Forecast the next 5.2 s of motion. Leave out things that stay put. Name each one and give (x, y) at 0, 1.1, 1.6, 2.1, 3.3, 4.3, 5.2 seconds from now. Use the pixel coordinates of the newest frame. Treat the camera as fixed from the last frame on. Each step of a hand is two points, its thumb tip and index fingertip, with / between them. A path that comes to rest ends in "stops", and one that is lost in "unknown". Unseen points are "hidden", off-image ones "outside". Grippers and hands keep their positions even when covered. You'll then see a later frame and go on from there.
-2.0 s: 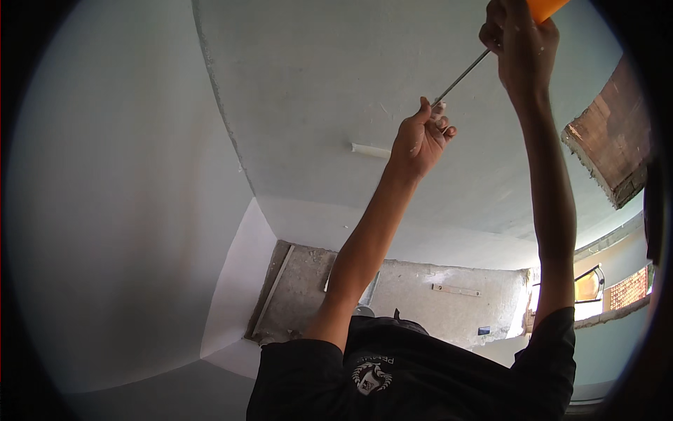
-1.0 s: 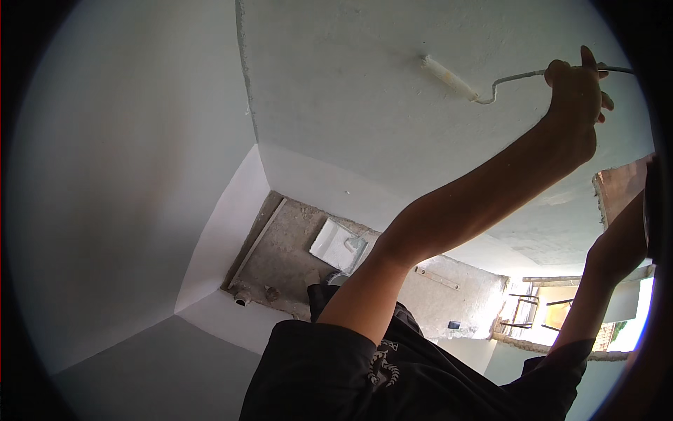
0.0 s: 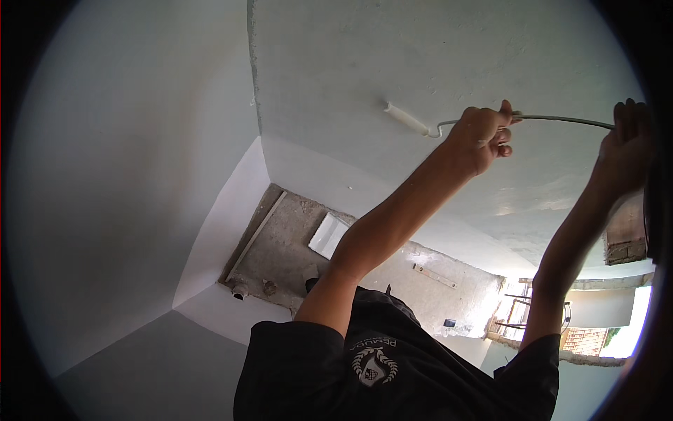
long paint roller with orange handle: (523, 117) (372, 242) (455, 249) (464, 252) (468, 260) (381, 289) (351, 249)
left hand: (510, 114)/(511, 111) (353, 203)/(353, 217) (456, 211)/(450, 220) (479, 239)/(472, 246) (475, 260)/(472, 258) (304, 321)/(302, 323) (303, 324)/(304, 326)

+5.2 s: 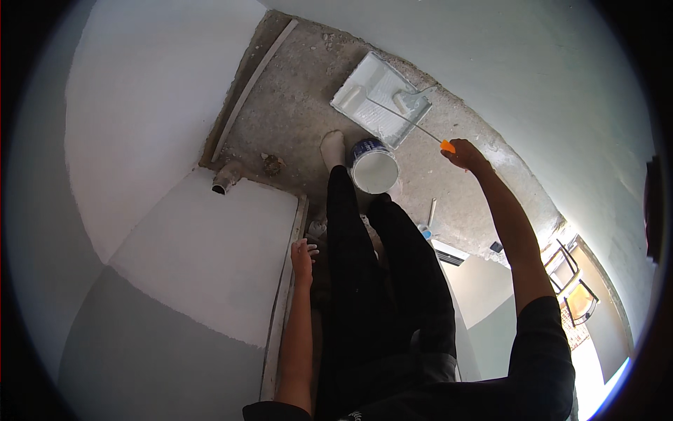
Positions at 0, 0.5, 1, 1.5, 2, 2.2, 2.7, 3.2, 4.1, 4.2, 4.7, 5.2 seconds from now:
long paint roller with orange handle: (404, 118) (424, 132) (420, 149) (413, 145) (403, 136) (412, 163) (448, 195) (543, 255) hidden hidden hidden hidden
left hand: (304, 240)/(307, 240) (308, 237)/(312, 236) (301, 232)/(306, 231) (298, 231)/(301, 230) (303, 233)/(306, 232) (302, 231)/(304, 228) (289, 231)/(290, 228) (392, 246)/(382, 219) unknown
right hand: (442, 152)/(451, 152) (459, 171)/(467, 169) (451, 194)/(459, 191) (441, 191)/(451, 190) (427, 182)/(437, 182) (430, 208)/(439, 208) (467, 262)/(469, 266) (505, 337)/(501, 323) (532, 367)/(528, 342) (536, 367)/(529, 343) (582, 356)/(565, 314) (601, 322)/(595, 293)

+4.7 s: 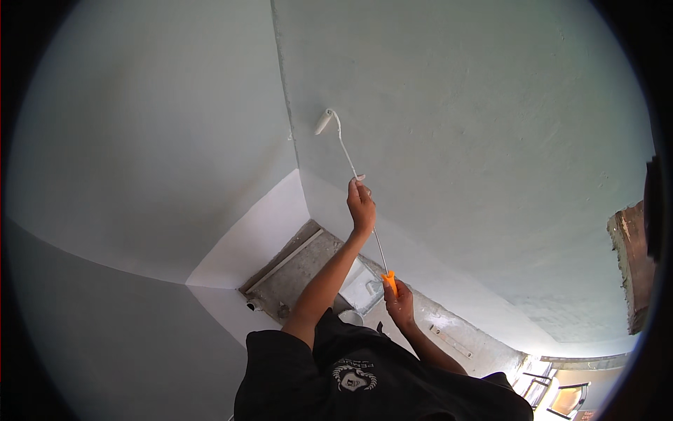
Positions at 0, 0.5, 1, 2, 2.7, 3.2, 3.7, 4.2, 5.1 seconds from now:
long paint roller with orange handle: (364, 200) (387, 213) (389, 216) (360, 167) (340, 227) (366, 150) (368, 233) (353, 157) (404, 301)
left hand: (361, 182)/(368, 178) (383, 199)/(386, 195) (386, 205)/(391, 201) (364, 155)/(366, 156) (347, 216)/(346, 218) (370, 139)/(371, 146) (371, 223)/(370, 227) (356, 143)/(360, 152) (399, 286)/(397, 287)
right hand: (386, 284)/(385, 287) (415, 294)/(416, 294) (405, 305)/(404, 305) (312, 239)/(322, 236) (299, 279)/(309, 279) (319, 224)/(333, 224) (340, 290)/(351, 290) (333, 243)/(347, 244) (410, 364)/(413, 363)

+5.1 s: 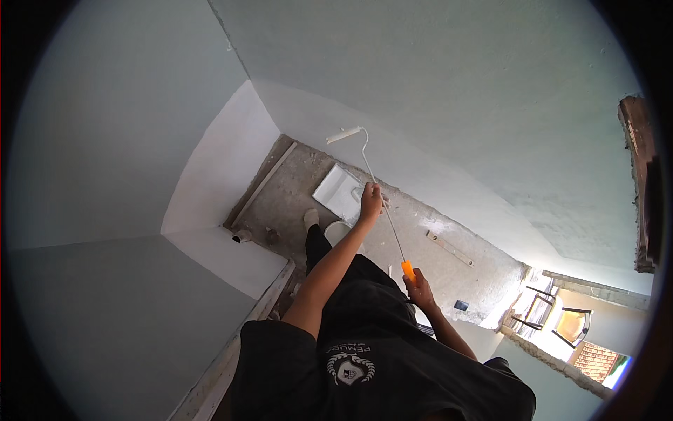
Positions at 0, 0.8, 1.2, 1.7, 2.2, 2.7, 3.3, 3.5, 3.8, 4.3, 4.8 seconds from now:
long paint roller with orange handle: (383, 202) (361, 201) (356, 190) (361, 203) (356, 201) (357, 209) (353, 212) (352, 208) (365, 214) (377, 218) (383, 205)
left hand: (374, 185)/(374, 187) (316, 272)/(325, 271) (312, 276)/(321, 272) (308, 274)/(318, 270) (307, 274)/(317, 271) (307, 275)/(317, 271) (304, 274)/(314, 270) (303, 273)/(313, 270) (296, 272)/(305, 269) (274, 259)/(277, 257) (257, 249)/(260, 245)
right hand: (402, 275)/(406, 274) (384, 219)/(393, 223) (378, 203)/(387, 206) (386, 220)/(395, 224) (377, 217)/(386, 221) (378, 228)/(387, 233) (373, 235)/(382, 240) (369, 228)/(378, 234) (387, 239)/(395, 245) (403, 251)/(411, 252) (412, 247)/(420, 247)

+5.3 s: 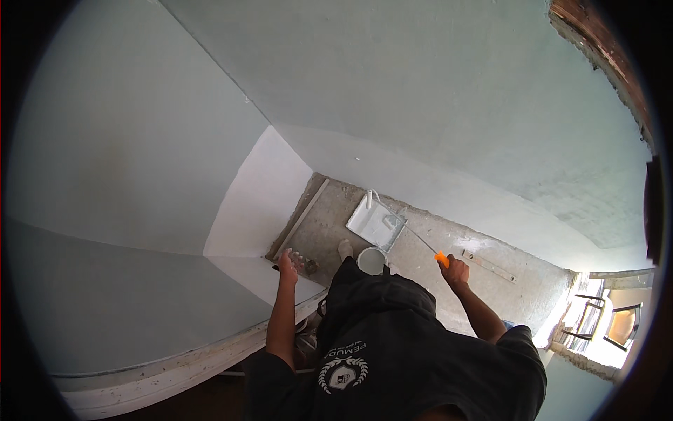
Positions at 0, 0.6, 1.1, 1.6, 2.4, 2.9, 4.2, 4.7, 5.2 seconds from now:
long paint roller with orange handle: (408, 227) (384, 195) (317, 123) (284, 105) (294, 137) (307, 110) (397, 162) (382, 118) (261, 79)
left hand: (287, 248)/(291, 249) (326, 194)/(331, 196) (300, 120)/(311, 114) (268, 102)/(277, 105) (282, 131)/(288, 136) (291, 100)/(298, 108) (392, 152)/(398, 164) (372, 108)/(383, 119) (248, 62)/(258, 62)
right hand: (439, 262)/(449, 262) (430, 261)/(440, 261) (359, 201)/(364, 202) (283, 179)/(296, 180) (278, 200)/(289, 203) (307, 174)/(322, 173) (416, 247)/(429, 253) (421, 227)/(431, 236) (298, 131)/(316, 148)

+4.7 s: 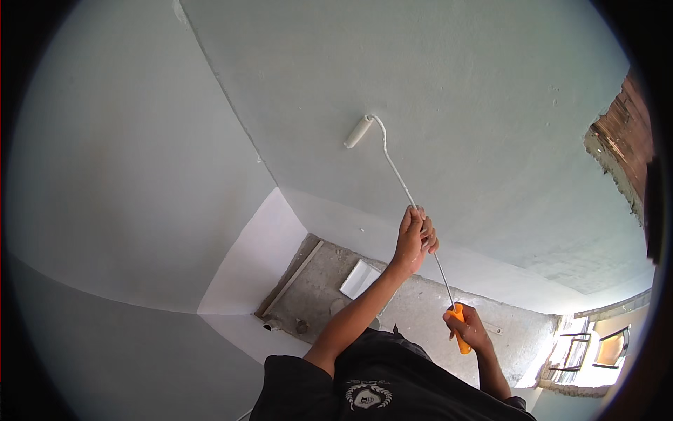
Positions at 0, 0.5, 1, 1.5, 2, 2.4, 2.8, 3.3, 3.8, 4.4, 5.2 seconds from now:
long paint roller with orange handle: (420, 216) (307, 160) (349, 207) (329, 153) (332, 241) (325, 241) (326, 131) (338, 238) (304, 76) (337, 228) (333, 43)
left hand: (415, 207)/(423, 219) (287, 131)/(299, 134) (344, 199)/(349, 211) (316, 146)/(315, 157) (330, 230)/(329, 237) (323, 233)/(321, 241) (324, 124)/(322, 140) (337, 228)/(337, 238) (303, 57)/(308, 78) (335, 221)/(336, 232) (330, 18)/(336, 40)
right hand: (444, 314)/(451, 320) (352, 234)/(369, 253) (369, 283)/(366, 290) (295, 234)/(305, 235) (305, 296)/(314, 300) (294, 305)/(303, 311) (303, 221)/(317, 226) (316, 298)/(327, 302) (294, 189)/(308, 194) (318, 295)/(330, 297) (311, 177)/(324, 183)

